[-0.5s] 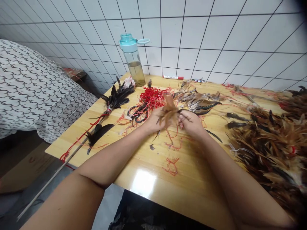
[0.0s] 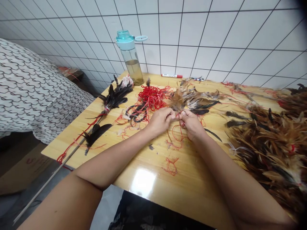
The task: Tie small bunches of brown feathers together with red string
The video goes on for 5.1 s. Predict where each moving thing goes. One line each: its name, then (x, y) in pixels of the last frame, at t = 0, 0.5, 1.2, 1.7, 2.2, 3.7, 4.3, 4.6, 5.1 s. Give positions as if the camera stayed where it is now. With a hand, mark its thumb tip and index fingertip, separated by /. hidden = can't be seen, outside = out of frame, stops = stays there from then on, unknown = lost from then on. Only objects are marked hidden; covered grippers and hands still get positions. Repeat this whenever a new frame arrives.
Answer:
bunch of brown feathers: (177, 102) (174, 102) (170, 124) (174, 101) (179, 100) (176, 100) (175, 103) (177, 104) (179, 106)
length of red string: (176, 135) (174, 135) (172, 137) stops
left hand: (172, 117)/(173, 120) (171, 116)/(171, 120) (174, 117)/(171, 121) (173, 114)/(172, 118) (175, 114)/(173, 117) (176, 114)/(174, 113) (176, 118)/(176, 115) (178, 120)/(176, 117) (177, 116)/(173, 118)
right hand: (177, 110)/(181, 116) (177, 111)/(179, 117) (178, 122)/(175, 125) (173, 118)/(178, 119) (174, 116)/(178, 116) (172, 113)/(177, 123) (176, 109)/(176, 126) (175, 109)/(174, 127) (173, 115)/(172, 128)

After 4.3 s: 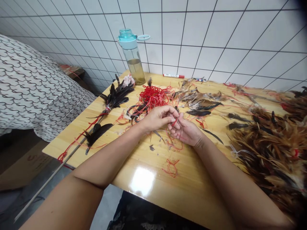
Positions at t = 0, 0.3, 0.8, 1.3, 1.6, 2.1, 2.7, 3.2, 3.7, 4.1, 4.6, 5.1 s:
bunch of brown feathers: (177, 104) (179, 105) (182, 108) (184, 112) (184, 112) (179, 109) (178, 107) (176, 104) (176, 104) (176, 105) (175, 116) (175, 121)
left hand: (178, 120)/(178, 117) (180, 122)/(178, 119) (179, 117)/(175, 119) (179, 116)/(174, 115) (177, 118)/(175, 115) (176, 117)/(174, 116) (176, 119)/(174, 117) (174, 117)/(173, 113) (177, 118)/(175, 116) (177, 119)/(175, 117) (172, 117)/(176, 117) (174, 118)/(175, 115)
right hand: (178, 110)/(178, 127) (177, 110)/(176, 128) (175, 116)/(174, 129) (174, 121)/(173, 132) (174, 122)/(174, 132) (175, 122)/(173, 128) (169, 122)/(174, 128) (171, 119)/(175, 126) (174, 119)/(178, 124) (174, 119)/(179, 124) (169, 120)/(174, 128) (175, 119)/(176, 118)

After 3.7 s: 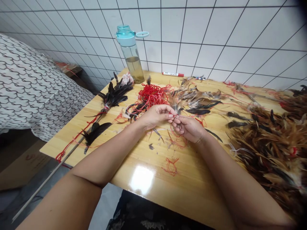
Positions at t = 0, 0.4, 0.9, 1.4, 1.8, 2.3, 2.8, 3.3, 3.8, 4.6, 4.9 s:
bunch of brown feathers: (176, 103) (175, 104) (174, 115) (174, 120) (175, 122) (175, 122) (175, 122) (175, 119) (175, 120) (182, 110) (180, 108)
left hand: (176, 117)/(175, 115) (176, 118)/(174, 115) (171, 116)/(176, 116) (173, 116)/(174, 114) (172, 118)/(174, 116) (171, 118)/(172, 119) (172, 119)/(171, 119) (171, 120)/(167, 117) (171, 118)/(167, 115) (170, 116)/(171, 117) (171, 120)/(173, 123)
right hand: (173, 117)/(177, 122) (173, 117)/(179, 123) (168, 119)/(173, 127) (175, 117)/(175, 116) (176, 117)/(174, 118) (176, 119)/(174, 120) (175, 121)/(174, 122) (177, 124)/(175, 124) (178, 126)/(175, 128) (180, 116)/(179, 119) (179, 119)/(178, 117)

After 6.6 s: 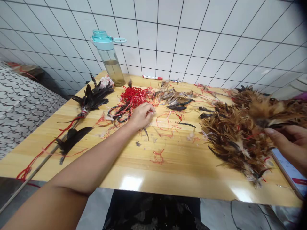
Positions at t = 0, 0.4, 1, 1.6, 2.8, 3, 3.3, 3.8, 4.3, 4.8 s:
length of red string: (165, 126) (165, 126) (167, 125) (167, 124) (168, 122) stops
small tuft of brown feathers: hidden hidden hidden (180, 98) (180, 98) (180, 98) (180, 98) (180, 92) (184, 107) (186, 104)
black feather: (177, 107) (177, 107) (177, 107) (177, 107) (168, 86) stops
left hand: (151, 112)/(154, 113) (152, 112)/(154, 112) (155, 119)/(161, 119) (137, 98)/(139, 98) (163, 99)/(163, 97) (168, 98)/(169, 97) (175, 102)/(172, 101) (178, 95)/(172, 99) (179, 109)/(178, 109) (182, 111)/(177, 110)

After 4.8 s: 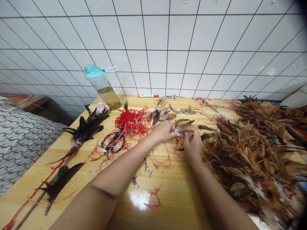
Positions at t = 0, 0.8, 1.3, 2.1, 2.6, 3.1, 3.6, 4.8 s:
small tuft of brown feathers: (182, 126) (181, 120) (184, 127) (180, 126) (192, 122) (193, 122) (186, 122) (174, 117)
left hand: (179, 134)/(174, 132) (184, 128)/(177, 129) (185, 135)/(180, 132) (186, 133)/(181, 131) (179, 124)/(177, 122) (170, 140)/(170, 139) (180, 127)/(176, 127) (182, 127)/(176, 128)
right hand: (187, 133)/(187, 130) (181, 133)/(181, 130) (182, 135)/(179, 135) (181, 134)/(178, 132) (186, 130)/(184, 134) (188, 130)/(185, 133) (184, 131)/(182, 133) (179, 133)/(179, 133)

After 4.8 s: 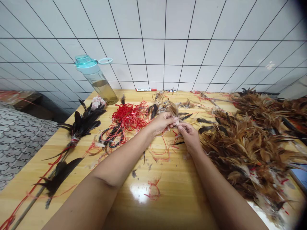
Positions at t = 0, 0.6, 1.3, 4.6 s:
small tuft of brown feathers: (173, 111) (175, 113) (185, 120) (190, 115)
right hand: (178, 126)/(177, 126) (177, 126)/(177, 129) (180, 126)/(179, 129) (185, 123)/(183, 126)

